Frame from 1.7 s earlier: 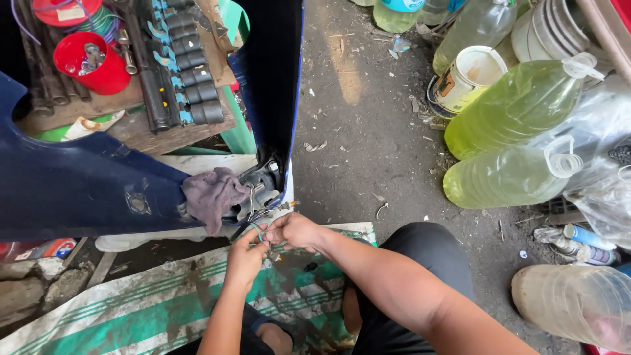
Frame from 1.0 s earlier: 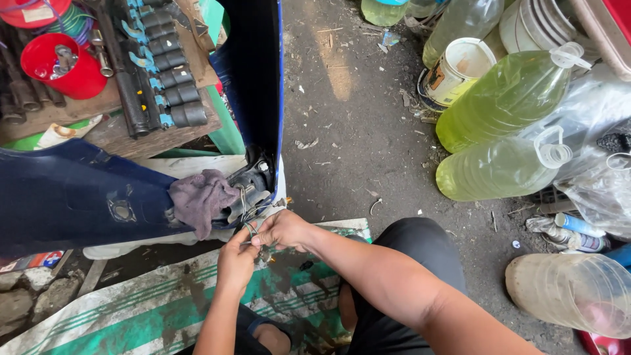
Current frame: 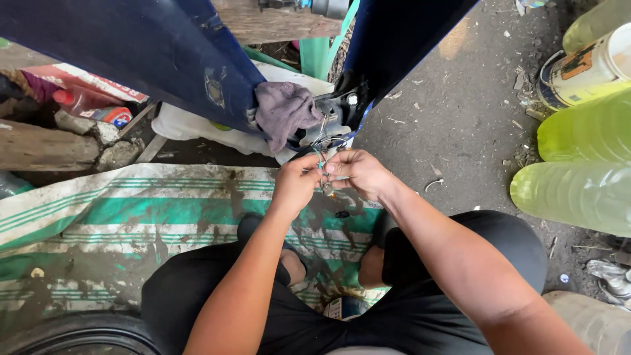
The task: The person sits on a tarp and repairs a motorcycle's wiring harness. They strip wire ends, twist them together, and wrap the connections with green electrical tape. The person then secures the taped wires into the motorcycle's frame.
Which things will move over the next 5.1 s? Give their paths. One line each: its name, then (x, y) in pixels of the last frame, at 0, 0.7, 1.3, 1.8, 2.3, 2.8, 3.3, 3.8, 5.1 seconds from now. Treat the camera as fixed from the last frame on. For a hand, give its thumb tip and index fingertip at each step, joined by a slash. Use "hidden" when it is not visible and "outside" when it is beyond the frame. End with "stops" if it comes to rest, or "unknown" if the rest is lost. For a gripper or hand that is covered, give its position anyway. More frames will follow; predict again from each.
black-sleeved wiring harness: (318, 150) (318, 150) (315, 150) (318, 149) (320, 146) (319, 148) (313, 150) (318, 139) (315, 101)
left hand: (320, 173)/(322, 158) (320, 175)/(323, 162) (319, 173)/(322, 163) (320, 168)/(319, 158) (314, 156)/(318, 146) (305, 164)/(305, 163) (269, 157)/(273, 160) (328, 139)/(315, 131) (302, 67)/(316, 85)
right hand: (323, 167)/(326, 167) (325, 167)/(325, 170) (326, 168)/(325, 172) (347, 154)/(336, 168) (342, 175)/(343, 155) (354, 163)/(347, 156) (353, 160)/(347, 156) (333, 150)/(345, 121) (345, 127)/(338, 131)

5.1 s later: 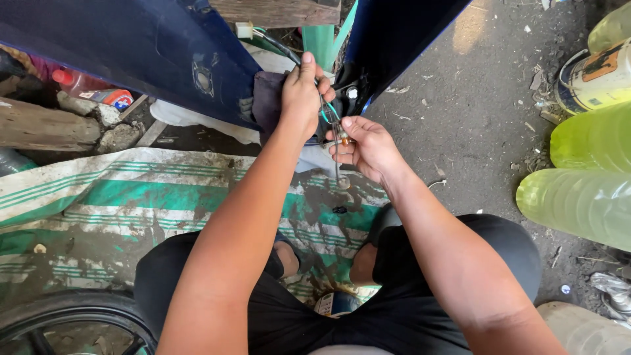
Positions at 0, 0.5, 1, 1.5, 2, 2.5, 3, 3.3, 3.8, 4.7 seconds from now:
black-sleeved wiring harness: (317, 91) (314, 85) (328, 97) (316, 160) (314, 178) (309, 160) (311, 150) (308, 148) (316, 154) (299, 146)
left hand: (304, 54)/(319, 74) (313, 62)/(326, 75) (343, 104)/(340, 107) (322, 180)/(302, 171) (331, 209)/(319, 215) (313, 215)/(303, 209) (323, 211)/(308, 206) (327, 214)/(313, 212) (323, 196)/(332, 204) (234, 161)/(234, 164)
right hand: (348, 120)/(340, 123) (334, 131)/(329, 139) (335, 119)/(351, 82) (311, 187)/(312, 155) (300, 175)/(325, 177) (336, 167)/(324, 135) (329, 176)/(317, 180) (325, 173)/(319, 182) (319, 171)/(313, 182) (362, 191)/(375, 198)

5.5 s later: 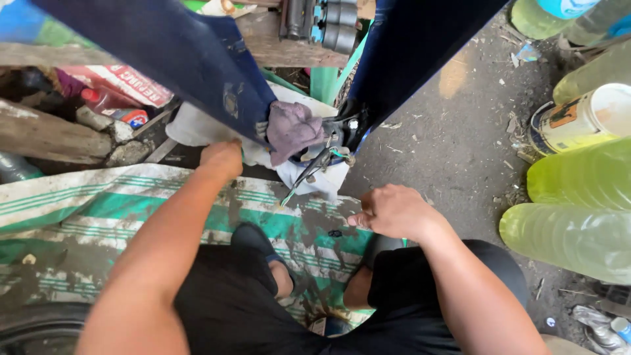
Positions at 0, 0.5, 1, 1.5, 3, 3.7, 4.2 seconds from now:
roll of green electrical tape: (298, 172) (360, 208) (375, 228) (357, 239) (347, 217) (351, 216) hidden
left hand: (235, 155)/(235, 144) (361, 235)/(364, 236) (336, 199)/(367, 175) (343, 218)/(339, 222) (308, 200)/(301, 203) (298, 191)/(290, 195) (334, 207)/(304, 211)
right hand: (355, 218)/(371, 217) (368, 214)/(367, 192) (385, 221)/(365, 198) (363, 228)/(344, 218) (336, 235)/(321, 198) (337, 225)/(330, 213) (353, 254)/(356, 252)

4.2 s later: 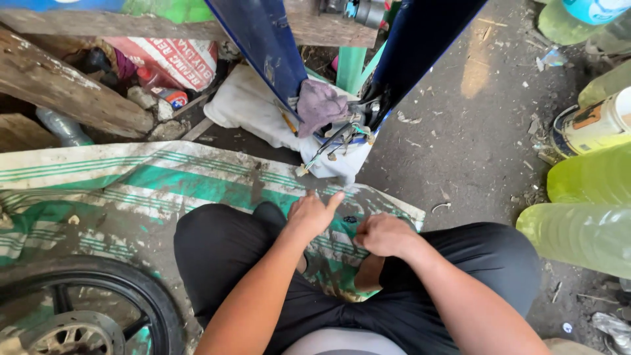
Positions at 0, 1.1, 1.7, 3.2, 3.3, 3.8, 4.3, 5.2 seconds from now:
strip of green tape: hidden hidden hidden (274, 150) (305, 160) (365, 206) (359, 205) (375, 220)
left hand: (341, 191)/(313, 199) (364, 196)/(356, 200) (345, 188)/(335, 192) (266, 134)/(255, 119) (294, 151)/(285, 135) (354, 202)/(347, 181) (353, 201)/(341, 179) (315, 150)/(317, 149)
right hand: (355, 240)/(358, 241) (343, 228)/(344, 231) (338, 241)/(339, 246) (331, 251)/(334, 248) (346, 228)/(337, 224) (367, 207)/(364, 193) (362, 199)/(365, 196) (378, 214)/(382, 213)

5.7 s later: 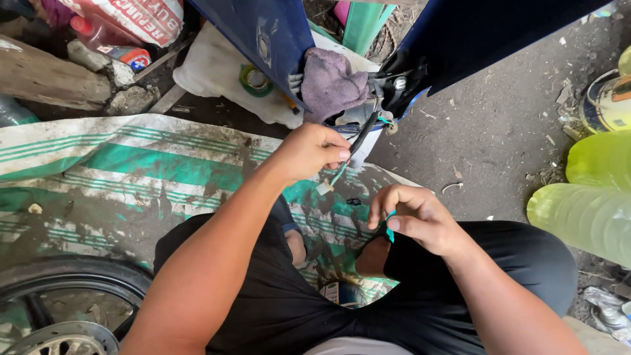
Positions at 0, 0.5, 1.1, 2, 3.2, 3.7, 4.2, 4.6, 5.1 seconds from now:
black-sleeved wiring harness: (362, 135) (364, 136) (362, 140) (371, 142) (366, 143) (365, 144) (371, 145) (373, 143) (368, 145)
strip of green tape: (390, 226) (388, 223) (386, 220) (373, 175) (373, 173) (376, 173) (367, 171) (367, 169) (363, 175)
left hand: (346, 155)/(348, 146) (356, 157)/(356, 160) (347, 165)/(349, 165) (358, 162)/(361, 164) (355, 161)/(360, 152) (356, 163)/(358, 156) (357, 163)/(366, 159) (362, 159)/(366, 161) (353, 163)/(358, 162)
right hand: (389, 227)/(393, 222) (390, 221)/(395, 218) (386, 213)/(392, 216) (372, 186)/(371, 177) (376, 170)/(377, 139) (379, 170)/(379, 148) (370, 170)/(374, 148) (369, 168)/(376, 149) (367, 173)/(375, 152)

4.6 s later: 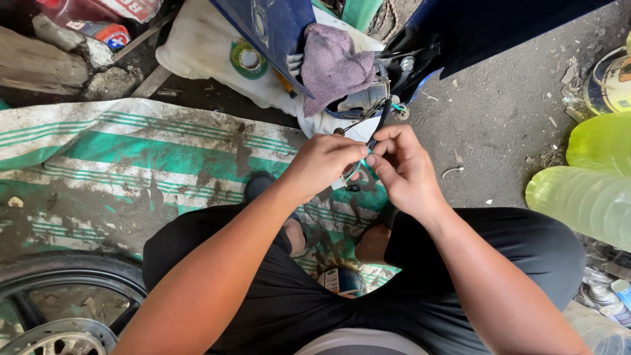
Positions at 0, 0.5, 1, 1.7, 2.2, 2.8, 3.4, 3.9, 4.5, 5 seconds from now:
strip of green tape: (367, 160) (362, 166) (367, 175) (366, 179) (365, 180) (354, 166) (345, 150) (339, 148) (340, 145) (346, 156)
left hand: (362, 150)/(365, 151) (351, 153)/(356, 152) (353, 154)/(356, 148) (364, 159)/(359, 158) (360, 157)/(360, 157) (352, 155)/(359, 151) (357, 153)/(338, 155) (361, 148)/(345, 155) (358, 153)/(345, 123) (356, 158)/(355, 123)
right hand: (368, 159)/(376, 138) (367, 164)/(375, 142) (363, 166)/(372, 150) (360, 169)/(366, 155) (358, 168)/(364, 154) (352, 166)/(362, 151) (365, 165)/(356, 161) (368, 157)/(361, 160) (368, 150)/(357, 138) (362, 151)/(355, 148)

